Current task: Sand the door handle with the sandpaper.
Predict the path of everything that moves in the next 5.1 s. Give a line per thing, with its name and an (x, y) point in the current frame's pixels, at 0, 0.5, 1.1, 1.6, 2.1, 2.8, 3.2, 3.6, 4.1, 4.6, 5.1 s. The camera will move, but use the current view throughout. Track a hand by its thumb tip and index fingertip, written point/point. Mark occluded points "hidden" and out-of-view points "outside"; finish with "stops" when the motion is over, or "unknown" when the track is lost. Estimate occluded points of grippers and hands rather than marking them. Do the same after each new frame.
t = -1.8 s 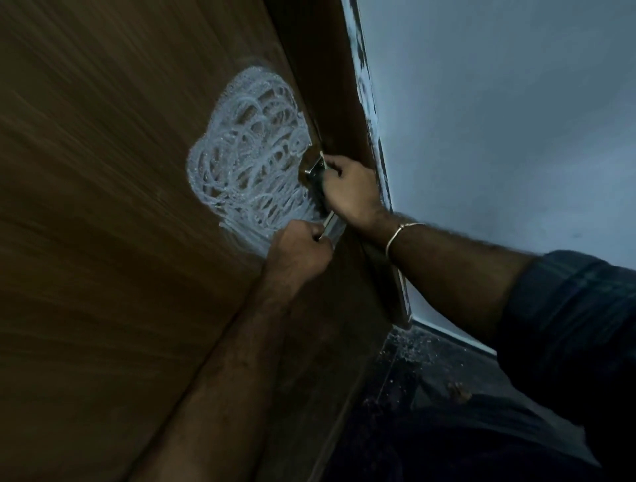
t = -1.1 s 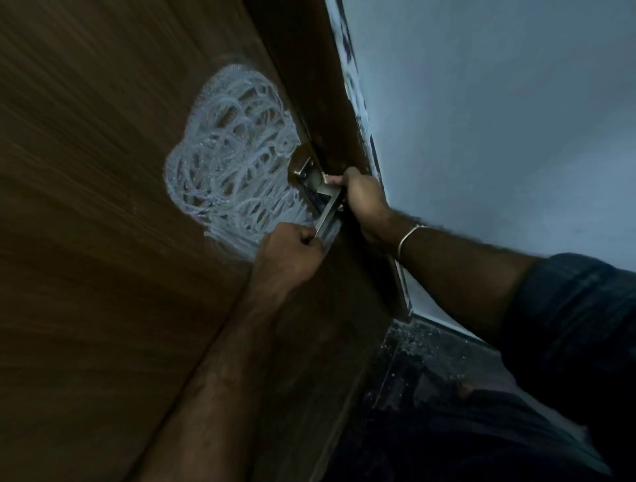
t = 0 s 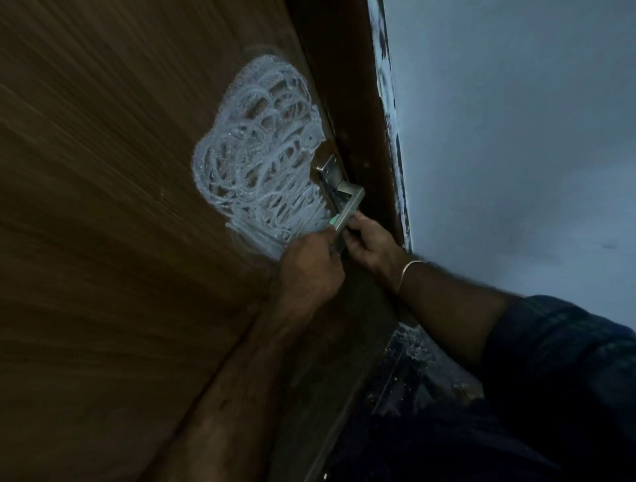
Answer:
small green sandpaper piece: (336, 220) (334, 215) (331, 210) (329, 201) (352, 220) (346, 199) (361, 196) hidden hidden hidden hidden
left hand: (336, 245)/(331, 219) (337, 245)/(330, 217) (338, 247)/(329, 221) (335, 245)/(328, 219) (334, 245)/(329, 221) (335, 241)/(332, 219) (335, 246)/(329, 221) (336, 242)/(327, 226) (334, 243)/(335, 231) (332, 241)/(331, 236) (331, 242)/(332, 236)
right hand: (348, 225)/(339, 211) (341, 223)/(341, 224) (325, 206)/(335, 225) (326, 204)/(333, 204) (350, 220)/(352, 210) (348, 211)/(347, 198) (371, 191)/(366, 186) (343, 196)/(333, 187) (342, 214)/(334, 212) (346, 235)/(333, 229) (351, 214)/(336, 204)

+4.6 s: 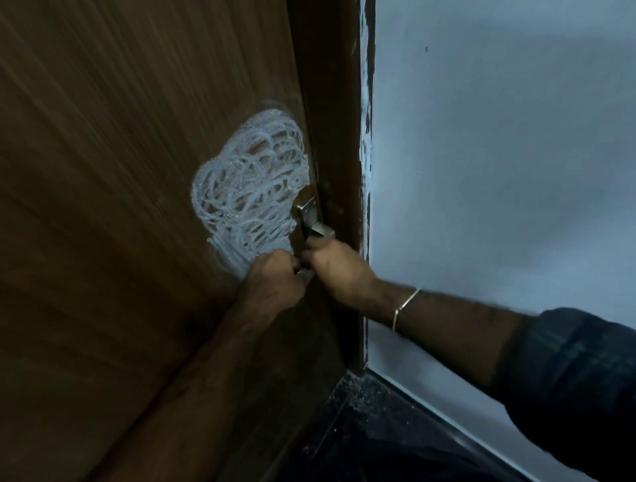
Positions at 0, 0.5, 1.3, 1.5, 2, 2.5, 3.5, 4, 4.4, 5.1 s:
small green sandpaper piece: hidden hidden hidden hidden hidden (303, 201) (299, 210) (320, 212) (327, 252) (304, 243)
left hand: (301, 272)/(301, 267) (300, 272)/(302, 268) (295, 279)/(302, 275) (294, 286)/(299, 280) (294, 290)/(298, 275) (289, 281)/(295, 273) (291, 279)/(297, 273) (292, 282)/(299, 275) stops
right hand: (315, 269)/(303, 262) (322, 251)/(310, 240) (326, 246)/(314, 238) (308, 272)/(294, 268) (307, 279)/(295, 268) (314, 211)/(306, 201) (320, 222)/(301, 207) (324, 224)/(314, 206) (334, 243)/(320, 238) (300, 239)/(300, 255)

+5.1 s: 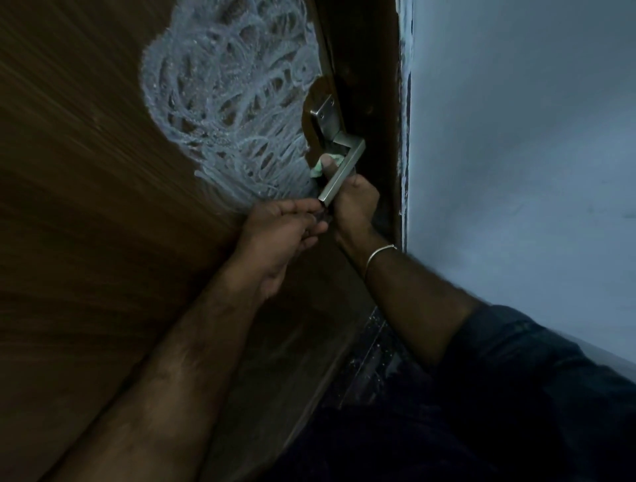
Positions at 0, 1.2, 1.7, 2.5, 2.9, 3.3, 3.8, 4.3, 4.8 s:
small green sandpaper piece: (325, 165) (365, 126) hidden hidden hidden hidden hidden (354, 132) (351, 167)
left hand: (311, 218)/(323, 205) (318, 215)/(326, 203) (329, 222)/(329, 209) (319, 218)/(322, 203) (318, 217)/(323, 203) (317, 220)/(323, 204) (317, 216)/(322, 203) (322, 211)/(324, 202) (324, 217)/(332, 206)
right hand: (320, 160)/(322, 181) (378, 137)/(364, 117) (343, 162)/(342, 163) (347, 143)/(333, 134) (360, 147)/(346, 139) (325, 169)/(324, 167) (338, 163)/(334, 158) (359, 134)/(350, 125) (342, 188)/(329, 172)

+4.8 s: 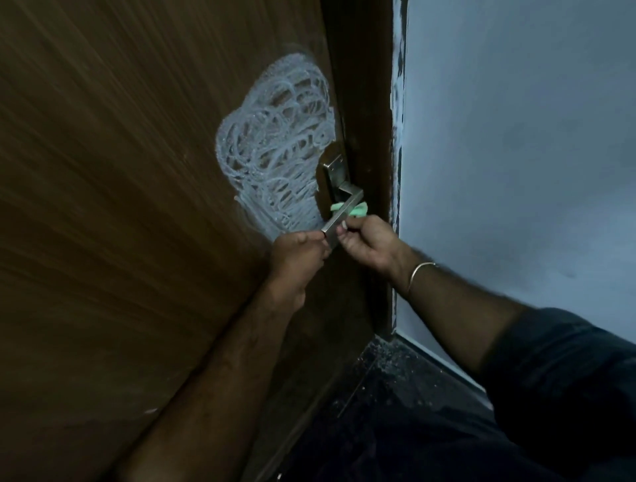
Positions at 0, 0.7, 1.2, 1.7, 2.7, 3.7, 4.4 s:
small green sandpaper piece: (351, 209) (367, 197) (344, 185) (345, 189) (346, 199) (365, 199) (338, 186)
left hand: (324, 244)/(332, 236) (327, 239)/(337, 232) (332, 242)/(340, 234) (331, 238)/(336, 228) (331, 248)/(342, 233) (332, 247)/(344, 231) (322, 195)/(321, 183)
right hand: (341, 224)/(333, 211) (380, 196)/(369, 188) (352, 189)/(352, 184) (338, 187)/(341, 167) (356, 196)/(353, 195) (366, 197)/(368, 189) (347, 181)/(338, 170)

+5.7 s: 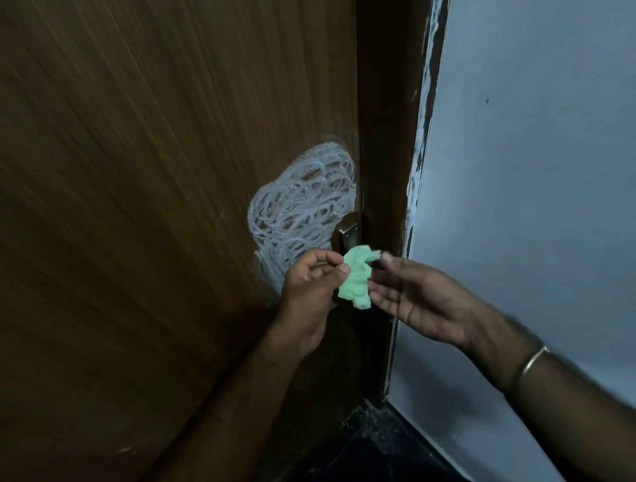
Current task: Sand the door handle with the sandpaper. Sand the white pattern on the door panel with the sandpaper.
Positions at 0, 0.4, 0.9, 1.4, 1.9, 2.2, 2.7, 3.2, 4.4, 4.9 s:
small green sandpaper piece: (358, 275) (375, 280) (370, 278) (366, 277) (369, 277) (366, 292) (366, 285) (376, 279) (373, 204) (332, 140)
left hand: (347, 269)/(346, 261) (363, 266)/(371, 271) (362, 274)/(368, 273) (348, 274)/(359, 270) (342, 273)/(351, 276) (333, 280)/(336, 269) (353, 285)/(353, 269) (352, 287)/(364, 278) (335, 211)/(339, 202) (219, 165)/(214, 116)
right hand: (379, 258)/(362, 260) (368, 268)/(384, 245) (367, 272)/(389, 247) (382, 274)/(388, 257) (380, 280)/(388, 268) (390, 278)/(406, 275) (380, 282)/(377, 275) (377, 262)/(376, 256) (374, 201)/(374, 191) (327, 156)/(333, 142)

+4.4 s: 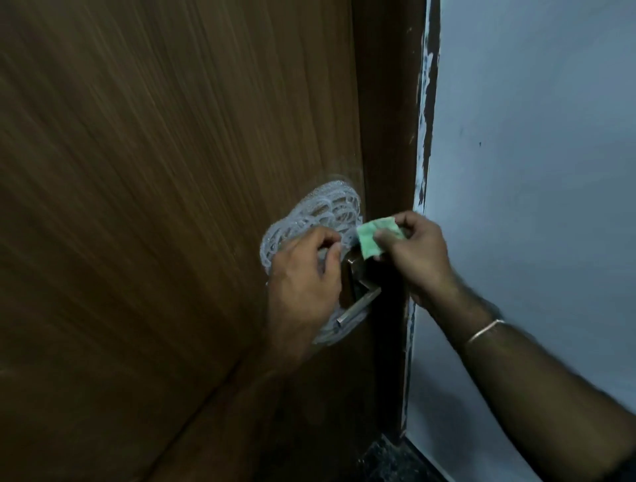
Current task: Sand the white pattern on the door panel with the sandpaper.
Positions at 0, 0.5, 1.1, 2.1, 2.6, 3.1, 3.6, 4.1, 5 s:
small green sandpaper piece: (378, 237) (337, 179) (325, 190) (336, 184) (336, 179) (333, 180) (348, 212) (349, 232) (343, 208)
left hand: (340, 245)/(343, 237) (234, 208)/(231, 165) (221, 221)/(228, 163) (221, 219)/(226, 159) (221, 222)/(228, 159) (219, 224)/(225, 160) stops
right hand: (378, 233)/(378, 224) (333, 194)/(338, 180) (336, 196)/(327, 188) (342, 193)/(337, 175) (323, 200)/(347, 162) (297, 212)/(339, 173) (326, 238)/(357, 198) (326, 256)/(357, 219) (319, 235)/(346, 200)

